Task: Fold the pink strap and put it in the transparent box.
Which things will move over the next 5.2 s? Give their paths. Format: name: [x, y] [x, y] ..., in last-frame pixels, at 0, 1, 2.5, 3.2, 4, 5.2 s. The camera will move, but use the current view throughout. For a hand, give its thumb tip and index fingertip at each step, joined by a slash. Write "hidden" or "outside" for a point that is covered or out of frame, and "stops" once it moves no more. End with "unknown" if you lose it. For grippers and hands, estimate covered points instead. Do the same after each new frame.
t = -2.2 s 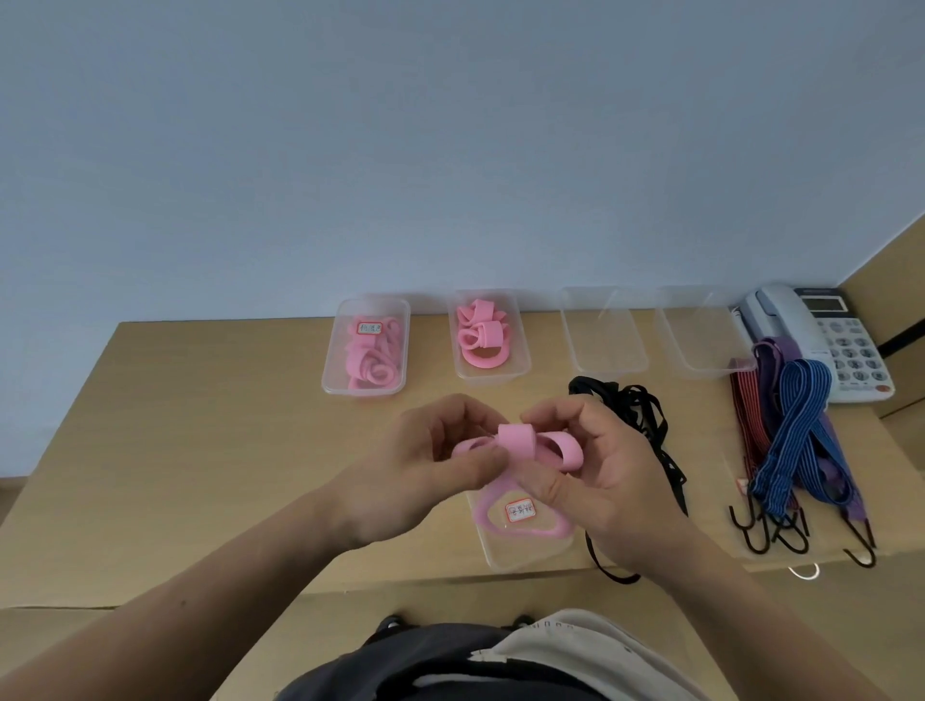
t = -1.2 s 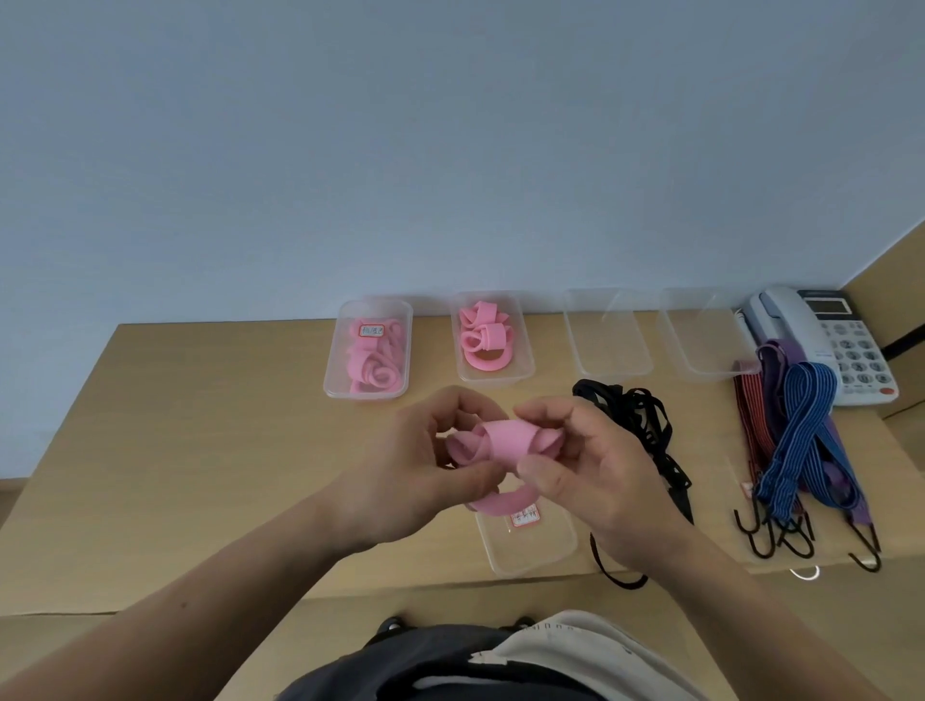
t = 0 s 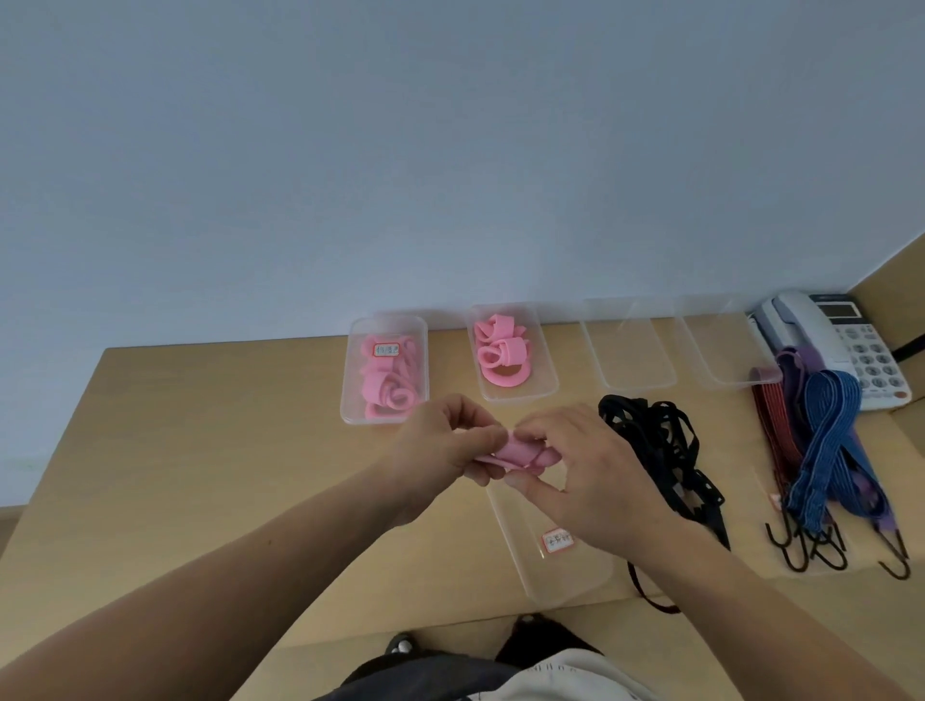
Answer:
pink strap: [519, 454] [512, 371] [524, 382] stops
transparent lid with label: [549, 535] [549, 535] [549, 535] [534, 525] [512, 378] [502, 389]
left hand: [502, 438]/[491, 435] [484, 388]/[468, 362] [490, 428]/[498, 407] [475, 490]/[475, 459] [473, 343]/[474, 343] [465, 329]/[471, 339]
right hand: [512, 475]/[524, 442] [502, 379]/[508, 377] [536, 458]/[553, 442] [502, 523]/[572, 485] [530, 340]/[540, 335] [538, 342]/[542, 342]

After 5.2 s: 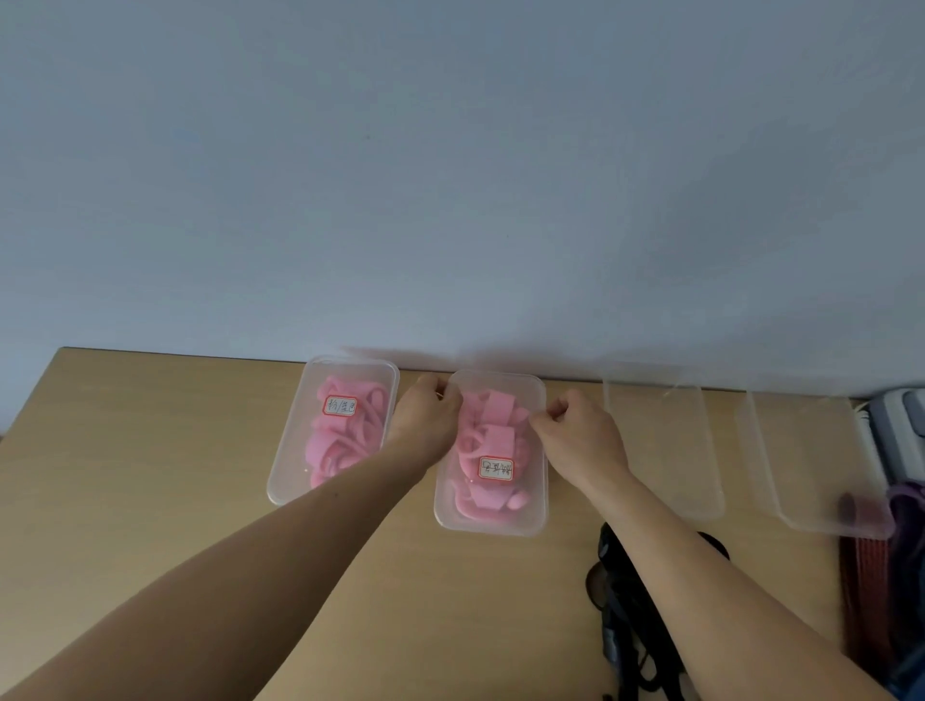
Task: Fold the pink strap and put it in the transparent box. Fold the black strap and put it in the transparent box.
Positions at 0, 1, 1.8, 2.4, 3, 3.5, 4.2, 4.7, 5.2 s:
black strap with hooks: [636, 607] [636, 607] [636, 607] [636, 607] [636, 607] [636, 607] [636, 607] [666, 618] [649, 614]
left hand: [447, 385]/[453, 397] [517, 453]/[487, 384] [518, 450]/[500, 389] [511, 443]/[495, 382] [513, 498]/[489, 407] [513, 481]/[493, 404] [582, 664]/[597, 618] [641, 648]/[643, 611] [641, 665]/[647, 642]
right hand: [540, 415]/[546, 414] [533, 415]/[540, 402] [537, 411]/[534, 423] [533, 451]/[531, 461] [531, 469]/[525, 472] [531, 455]/[527, 461] [687, 652]/[697, 614] [710, 668]/[729, 626] [665, 611]/[673, 595]

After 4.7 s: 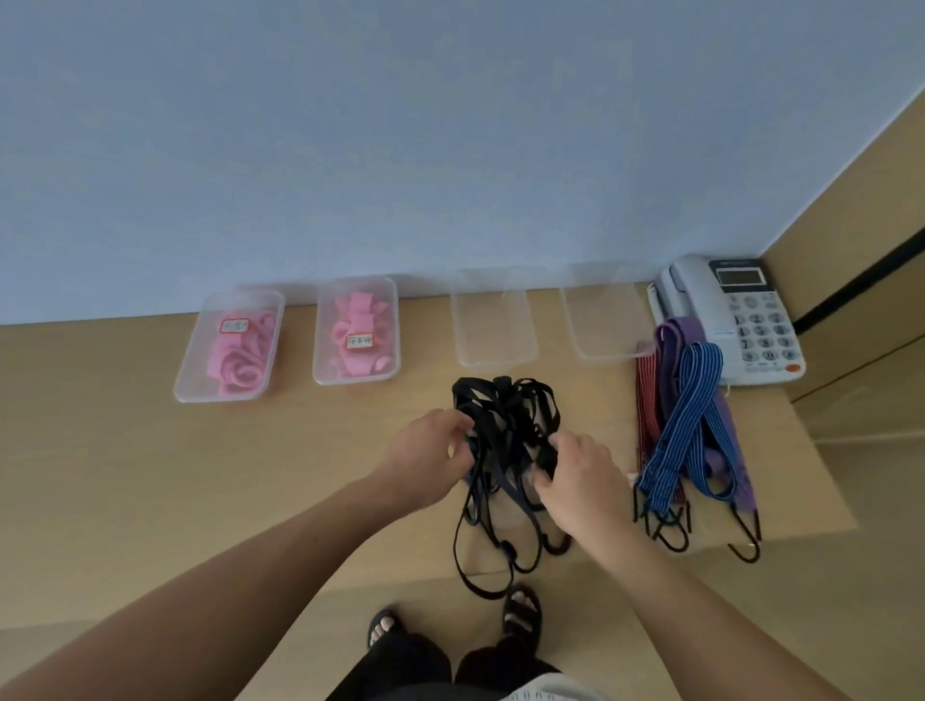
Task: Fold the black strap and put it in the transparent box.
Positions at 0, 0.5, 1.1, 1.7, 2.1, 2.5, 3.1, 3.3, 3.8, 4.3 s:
black strap with hooks: [504, 441] [493, 441] [517, 432] [493, 450] [500, 459] [516, 485] [540, 488] [533, 488] [531, 471] [521, 461]
left hand: [466, 440]/[473, 423] [467, 452]/[475, 441] [518, 381]/[509, 378] [457, 363]/[481, 402] [482, 380]/[483, 397] [525, 472]/[489, 440] [481, 440]/[465, 446] [431, 441]/[460, 387] [487, 409]/[502, 377] [460, 395]/[457, 377]
right hand: [533, 464]/[549, 436] [497, 430]/[511, 426] [541, 364]/[557, 357] [513, 354]/[488, 376] [516, 353]/[496, 379] [510, 421]/[489, 448] [524, 407]/[494, 464] [517, 401]/[472, 440] [518, 400]/[491, 438] [494, 398]/[476, 424]

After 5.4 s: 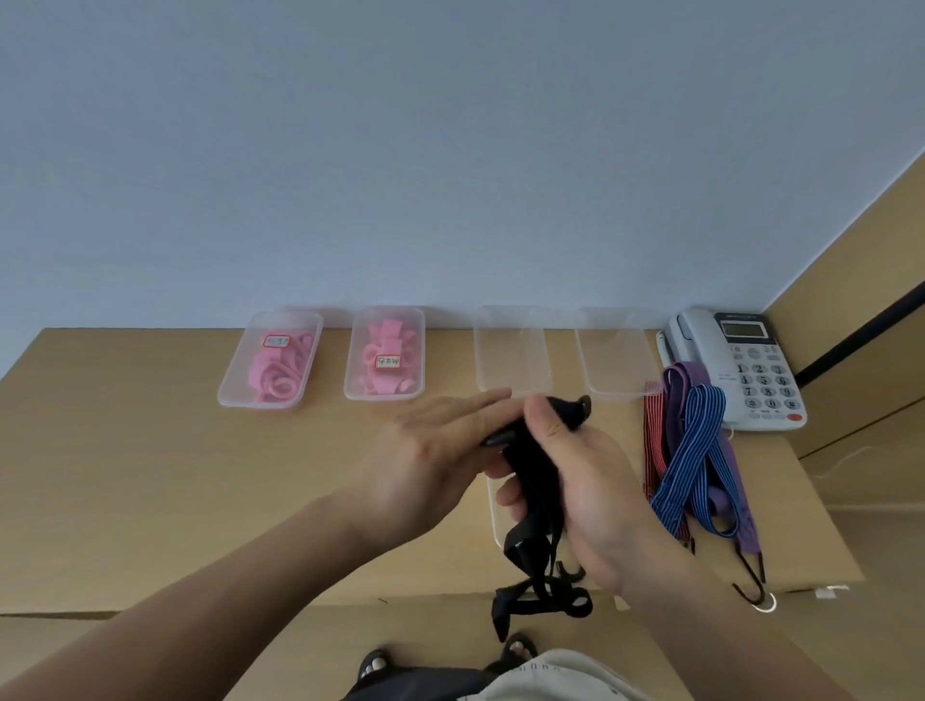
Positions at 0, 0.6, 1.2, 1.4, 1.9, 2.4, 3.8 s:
black strap with hooks: [539, 484] [533, 467] [537, 463] [540, 465] [544, 468] [531, 463] [521, 423]
left hand: [491, 433]/[526, 393] [509, 463]/[519, 401] [490, 438]/[504, 400] [483, 427]/[505, 393] [492, 418]/[529, 440] [503, 460]/[509, 413] [497, 419]/[497, 403]
right hand: [533, 402]/[490, 444] [532, 398]/[499, 423] [522, 410]/[494, 429] [524, 398]/[496, 427] [537, 406]/[503, 423] [510, 423]/[500, 461] [537, 391]/[504, 421]

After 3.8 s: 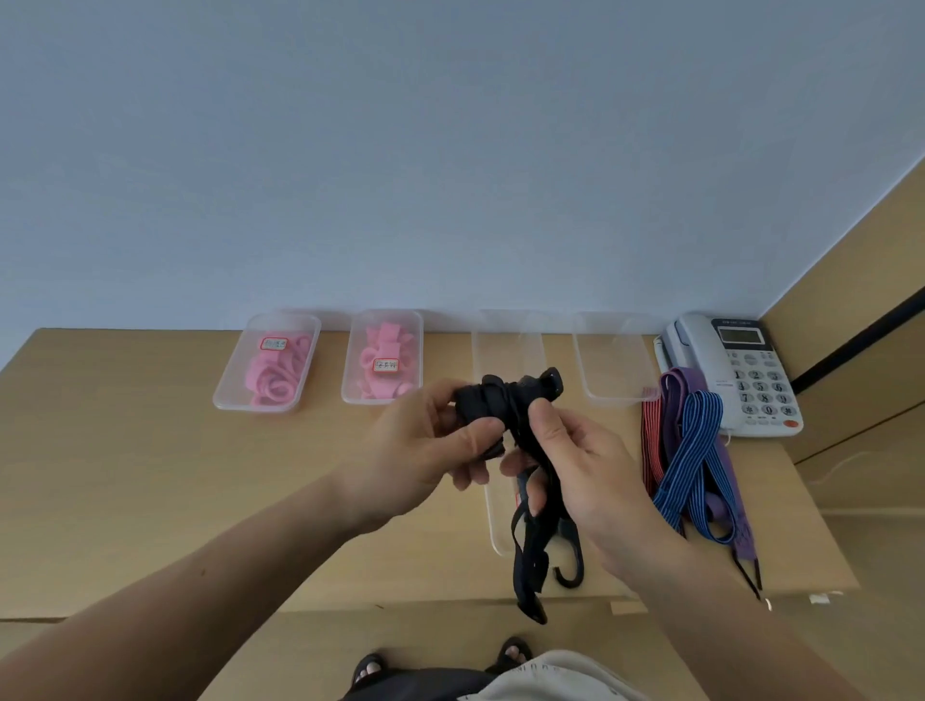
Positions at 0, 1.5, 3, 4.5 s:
black strap with hooks: [520, 431] [534, 449] [519, 425] [519, 427]
left hand: [496, 427]/[497, 410] [511, 439]/[516, 419] [499, 437]/[498, 403] [508, 453]/[503, 398]
right hand: [537, 399]/[503, 428] [547, 417]/[515, 441] [531, 405]/[497, 457] [528, 416]/[510, 461]

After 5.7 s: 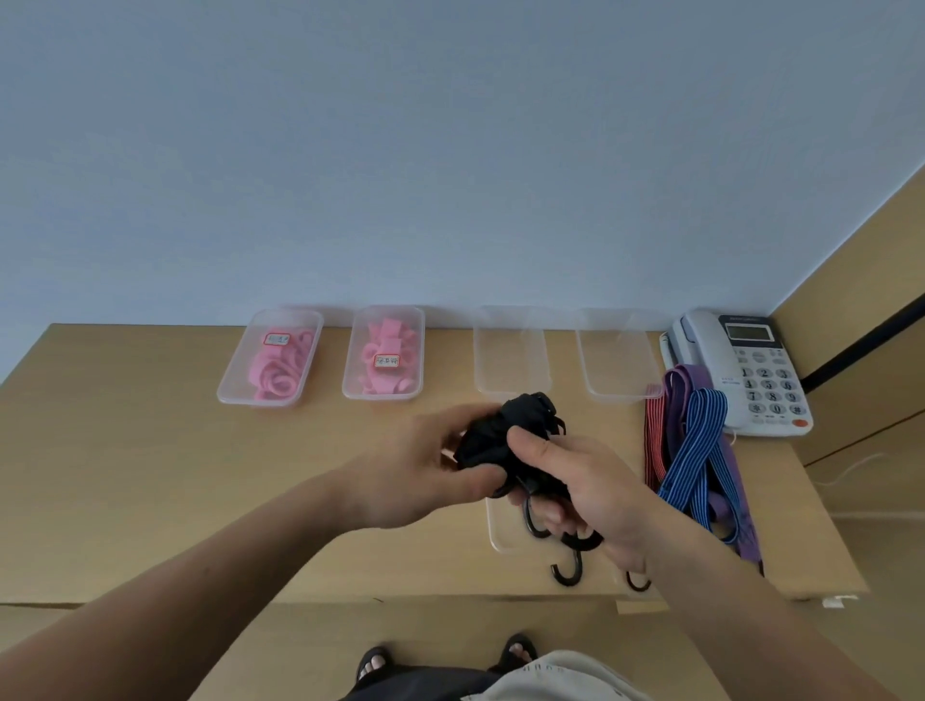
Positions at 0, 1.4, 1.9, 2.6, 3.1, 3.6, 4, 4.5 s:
black strap with hooks: [510, 444] [497, 421] [470, 367] [495, 331] [494, 333] [496, 337] [493, 344] [500, 341]
left hand: [501, 472]/[514, 406] [500, 418]/[489, 404] [453, 360]/[491, 371] [488, 336]/[481, 330] [491, 352]/[474, 329] [475, 351]/[470, 325] [477, 349]/[468, 318] [480, 353]/[480, 330]
right hand: [511, 431]/[504, 481] [514, 397]/[519, 403] [457, 378]/[473, 388] [489, 346]/[500, 344] [502, 349]/[504, 330] [511, 351]/[513, 340] [505, 352]/[498, 328] [506, 357]/[507, 330]

